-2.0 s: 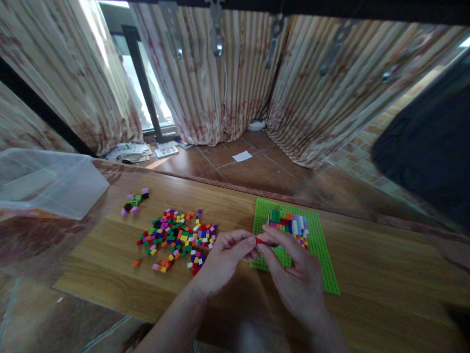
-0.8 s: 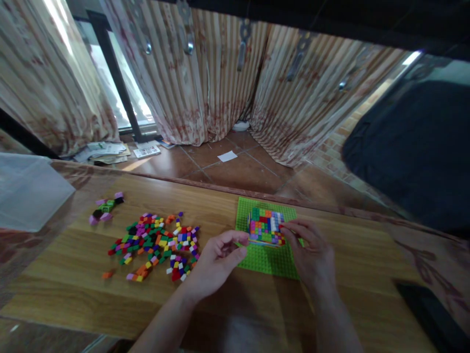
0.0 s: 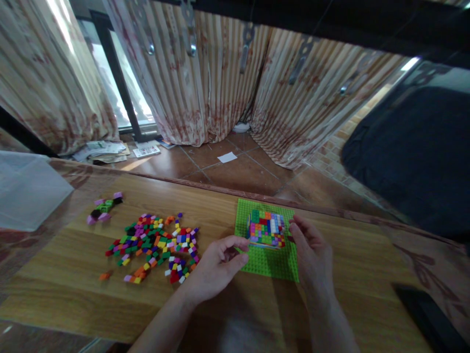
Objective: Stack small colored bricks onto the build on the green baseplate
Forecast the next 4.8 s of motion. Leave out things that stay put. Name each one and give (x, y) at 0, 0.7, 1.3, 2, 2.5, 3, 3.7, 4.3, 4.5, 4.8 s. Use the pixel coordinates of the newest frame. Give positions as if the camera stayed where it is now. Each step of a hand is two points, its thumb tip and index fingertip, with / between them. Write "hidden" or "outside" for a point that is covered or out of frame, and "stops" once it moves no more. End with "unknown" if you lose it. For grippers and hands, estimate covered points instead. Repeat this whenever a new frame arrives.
small red brick: hidden hidden hidden hidden (199, 262) (258, 233) (282, 230) stops
left hand: (250, 257)/(252, 249) (250, 258)/(252, 252) (248, 261)/(253, 253) (175, 215)/(176, 213) (183, 220)/(184, 217) (195, 220)/(195, 217) (200, 219)/(199, 216) stops
right hand: (290, 224)/(291, 218) (279, 224)/(281, 219) (283, 225)/(284, 221) (205, 272)/(198, 263) (200, 265)/(197, 264) (264, 238)/(258, 231) (287, 234)/(286, 227) (288, 235)/(291, 222) (294, 231)/(294, 222) (286, 226)/(287, 222)

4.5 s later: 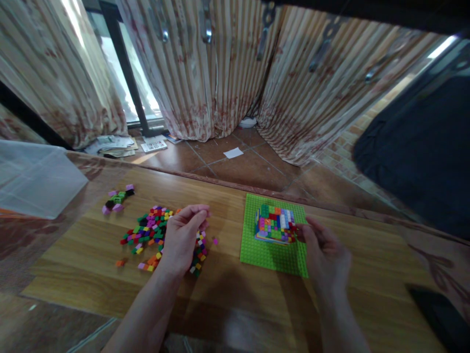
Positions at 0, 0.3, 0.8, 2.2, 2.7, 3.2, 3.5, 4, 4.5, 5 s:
small magenta brick: (215, 240) (215, 240) (215, 240) (215, 242) (278, 219) (290, 221) stops
right hand: (304, 227)/(304, 219) (296, 222)/(297, 218) (293, 222)/(295, 218) (216, 247)/(212, 243) (282, 229)/(273, 222) (297, 228)/(286, 223) (295, 229)/(284, 224) (293, 228)/(283, 222) (294, 229)/(284, 224) (294, 228)/(288, 222)

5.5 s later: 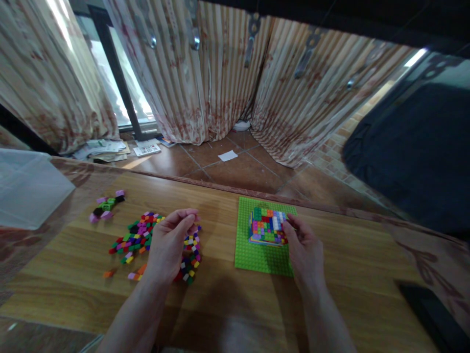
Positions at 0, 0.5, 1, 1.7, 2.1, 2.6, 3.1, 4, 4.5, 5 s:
small yellow brick: hidden hidden hidden hidden hidden hidden hidden hidden (185, 255) (241, 219)
left hand: (198, 216)/(196, 214) (199, 218)/(197, 214) (192, 217)/(192, 214) (172, 214)/(173, 212) (168, 216)/(169, 214) (170, 217)/(170, 216) (169, 218)/(171, 216) (170, 218)/(174, 216) (172, 217)/(174, 215) (182, 218)/(181, 214)
right hand: (285, 222)/(286, 215) (283, 222)/(284, 214) (293, 232)/(288, 222) (199, 270)/(192, 264) (199, 256)/(193, 250) (195, 250)/(193, 247) (193, 258)/(181, 255) (189, 254)/(183, 250) (188, 254)/(185, 255) (247, 224)/(243, 222)

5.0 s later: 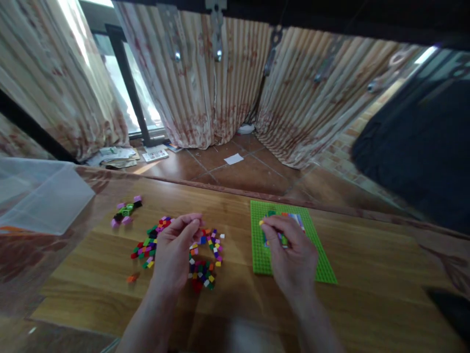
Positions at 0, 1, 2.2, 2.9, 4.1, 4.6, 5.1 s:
small yellow brick: (261, 223) (285, 219) (283, 215) hidden hidden hidden hidden
left hand: (203, 222)/(200, 218) (213, 223)/(207, 219) (216, 224)/(209, 219) (218, 225)/(211, 219) (245, 244)/(238, 236) outside outside
right hand: (267, 227)/(263, 226) (292, 219)/(284, 218) (287, 213)/(285, 210) (286, 213)/(284, 212) (362, 264)/(344, 253) (360, 307)/(346, 288) (365, 335)/(344, 309)

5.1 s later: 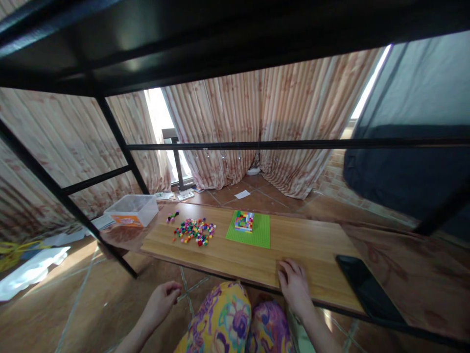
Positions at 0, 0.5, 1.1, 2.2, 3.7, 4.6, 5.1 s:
green baseplate with brick build: (249, 227) (249, 227) (249, 227) (249, 227) (239, 244) stops
left hand: (182, 289)/(183, 292) (214, 289)/(218, 290) (173, 334)/(169, 342) (167, 247)/(173, 242) (211, 238)/(213, 239) (232, 232)/(235, 233) (233, 231)/(234, 233)
right hand: (282, 271)/(278, 263) (348, 324)/(344, 317) (293, 316)/(290, 300) (216, 312)/(215, 315) (253, 244)/(250, 240) stops

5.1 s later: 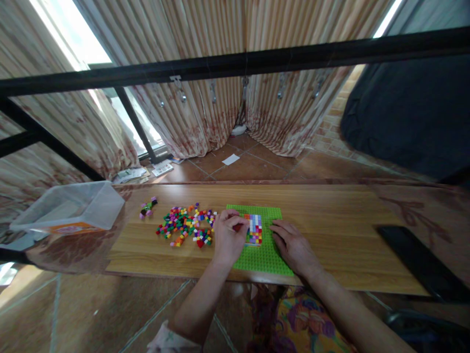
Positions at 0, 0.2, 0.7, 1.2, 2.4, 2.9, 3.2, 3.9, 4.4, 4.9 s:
small orange brick: hidden hidden hidden hidden (174, 251) (199, 257) (198, 255) (206, 261) (281, 214) (294, 228)
left hand: (246, 222)/(249, 224) (245, 223)/(251, 227) (220, 234)/(224, 225) (169, 251)/(173, 243) (157, 279)/(163, 260) (191, 273)/(191, 261) (188, 268)/(188, 258) (194, 278)/(194, 269) (218, 239)/(221, 240) (245, 223)/(247, 224)
right hand: (274, 235)/(267, 229) (274, 235)/(267, 229) (274, 236)/(269, 230) (276, 240)/(272, 231) (157, 275)/(155, 276) (181, 279)/(186, 277) (191, 267)/(192, 266) (187, 275)/(194, 280) (281, 219)/(283, 218) (297, 231)/(298, 229)

